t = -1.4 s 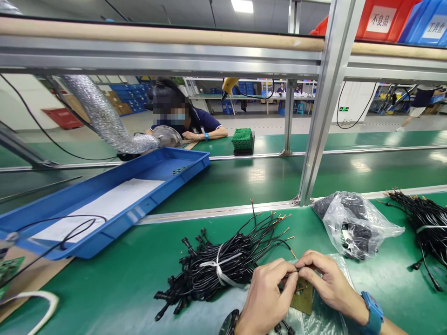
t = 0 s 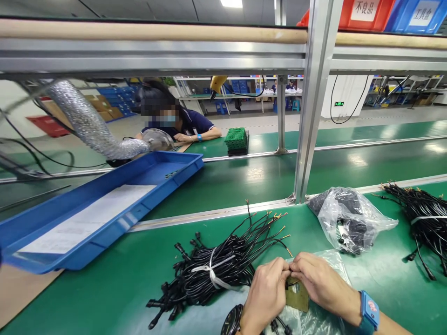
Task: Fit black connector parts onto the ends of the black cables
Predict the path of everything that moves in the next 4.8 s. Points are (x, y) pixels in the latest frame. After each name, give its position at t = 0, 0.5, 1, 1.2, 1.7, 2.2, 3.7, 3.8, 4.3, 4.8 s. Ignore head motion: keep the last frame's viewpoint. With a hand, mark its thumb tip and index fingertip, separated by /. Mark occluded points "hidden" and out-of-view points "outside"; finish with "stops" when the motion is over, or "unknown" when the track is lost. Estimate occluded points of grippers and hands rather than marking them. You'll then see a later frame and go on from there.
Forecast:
black cable with stripped wire ends: (286, 273) (288, 267) (286, 271) (286, 273) (287, 270) (286, 273) (278, 273) (276, 283) (282, 281) (282, 281)
small black connector part: (292, 267) (292, 265) (290, 270) (290, 272) (290, 269) hidden (288, 272) (287, 283) (290, 283) (290, 283)
black cable with stripped wire ends: (268, 243) (268, 243) (268, 243) (268, 243) (268, 243) (268, 243) (268, 243) (268, 243) (268, 243) (284, 267)
left hand: (282, 269)/(285, 282) (285, 266)/(288, 274) (286, 267)/(283, 282) (286, 269)/(282, 283) (286, 267)/(283, 280) (286, 268)/(281, 282) (282, 272)/(280, 285) (280, 285)/(277, 299) (272, 258)/(284, 242) (278, 266)/(285, 269)
right hand: (296, 271)/(294, 281) (293, 267)/(291, 269) (294, 272)/(293, 276) (292, 274)/(292, 280) (294, 271)/(293, 273) (291, 274)/(289, 280) (305, 259)/(301, 257) (323, 236)/(324, 248) (340, 236)/(338, 235) (345, 240)/(339, 241)

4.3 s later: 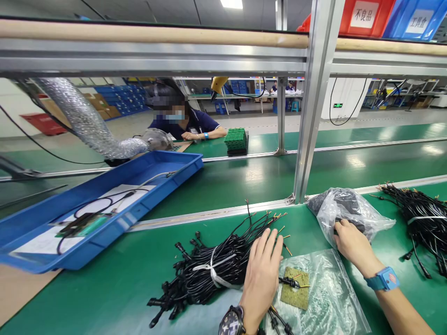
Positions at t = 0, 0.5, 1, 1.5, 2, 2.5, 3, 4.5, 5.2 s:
black cable with stripped wire ends: (282, 243) (284, 266) (286, 281) (285, 281) (286, 278) (285, 276) (288, 267) (292, 275) (292, 279)
small black connector part: hidden hidden hidden hidden hidden hidden (311, 240) (301, 265) (300, 268)
left hand: (272, 257)/(283, 241) (278, 265)/(284, 268) (274, 284)/(279, 288) (275, 284)/(276, 293) (275, 282)/(281, 287) (272, 280)/(279, 289) (279, 271)/(284, 275) (291, 277)/(296, 290) (290, 280)/(296, 287)
right hand: (338, 235)/(336, 235) (343, 240)/(338, 241) (344, 236)/(339, 238) (302, 267)/(297, 270) (299, 271)/(296, 275) (298, 273)/(294, 277) (310, 243)/(304, 244) (304, 265)/(298, 265) (301, 269)/(297, 270)

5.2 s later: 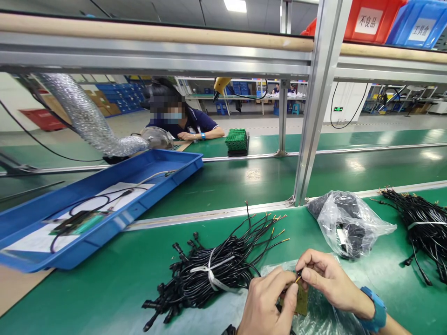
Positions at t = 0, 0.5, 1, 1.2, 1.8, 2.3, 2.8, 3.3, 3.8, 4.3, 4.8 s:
black cable with stripped wire ends: (292, 284) (291, 283) (291, 282) (291, 282) (285, 280) (289, 271) (286, 277) (284, 270) (287, 274) (286, 270) (287, 273)
small black connector part: (300, 273) (299, 274) (299, 274) (299, 275) (296, 274) (295, 269) (293, 269) (291, 269) (291, 273) (290, 269) (290, 272)
left hand: (290, 285)/(296, 292) (288, 283)/(294, 289) (288, 282)/(294, 289) (288, 283)/(294, 290) (290, 285)/(292, 279) (288, 272)/(289, 281) (282, 274)/(282, 293) (286, 272)/(286, 281) (283, 271)/(284, 284) (284, 270)/(286, 281) (285, 272)/(286, 287)
right hand: (302, 273)/(297, 274) (302, 273)/(296, 276) (303, 275)/(297, 277) (302, 274)/(296, 276) (299, 275)/(296, 276) (298, 271)/(297, 271) (295, 281)/(288, 285) (296, 273)/(292, 271) (293, 277)/(294, 280) (296, 274)/(295, 272) (294, 277)/(296, 277)

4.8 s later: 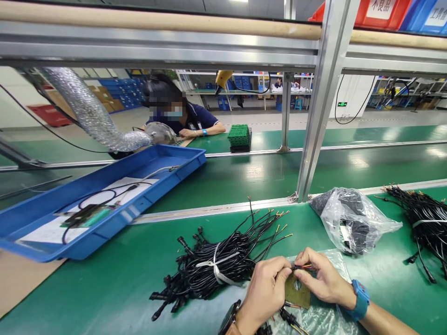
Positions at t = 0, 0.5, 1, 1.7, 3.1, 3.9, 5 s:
black cable with stripped wire ends: (290, 268) (289, 269) (289, 270) (289, 271) (288, 268) (284, 268) (272, 292)
small black connector part: (293, 267) (293, 269) (294, 270) (294, 273) (293, 267) (293, 267) (285, 301)
left hand: (288, 267)/(289, 281) (287, 266)/(289, 281) (287, 268)/(290, 282) (287, 269)/(283, 285) (285, 268)/(286, 278) (285, 266)/(284, 279) (279, 296)/(274, 311)
right hand: (297, 272)/(299, 272) (296, 275)/(297, 276) (296, 274)/(296, 275) (293, 273)/(296, 277) (295, 270)/(297, 270) (303, 263)/(300, 254) (340, 229)/(342, 232)

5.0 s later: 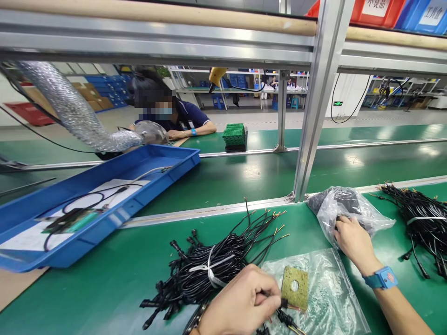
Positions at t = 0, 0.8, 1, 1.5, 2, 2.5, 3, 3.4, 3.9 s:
black cable with stripped wire ends: (269, 295) (280, 303) stops
black cable with stripped wire ends: (274, 242) (281, 247) (290, 264) (287, 277) (287, 277) (288, 276) (292, 278) (290, 278) (290, 271)
left hand: (276, 298)/(271, 314) (269, 256)/(278, 246) (281, 265)/(287, 266) (278, 277)/(281, 284) (276, 278)/(278, 289) (279, 277)/(282, 286) (281, 281)/(283, 290) (279, 277)/(281, 289) (279, 271)/(281, 279)
right hand: (337, 228)/(339, 231) (336, 225)/(333, 222) (339, 226)/(334, 221) (341, 223)/(340, 226) (314, 242)/(313, 241) (303, 254)/(299, 256) (303, 254)/(296, 251) (302, 255)/(295, 253) (305, 251)/(296, 249)

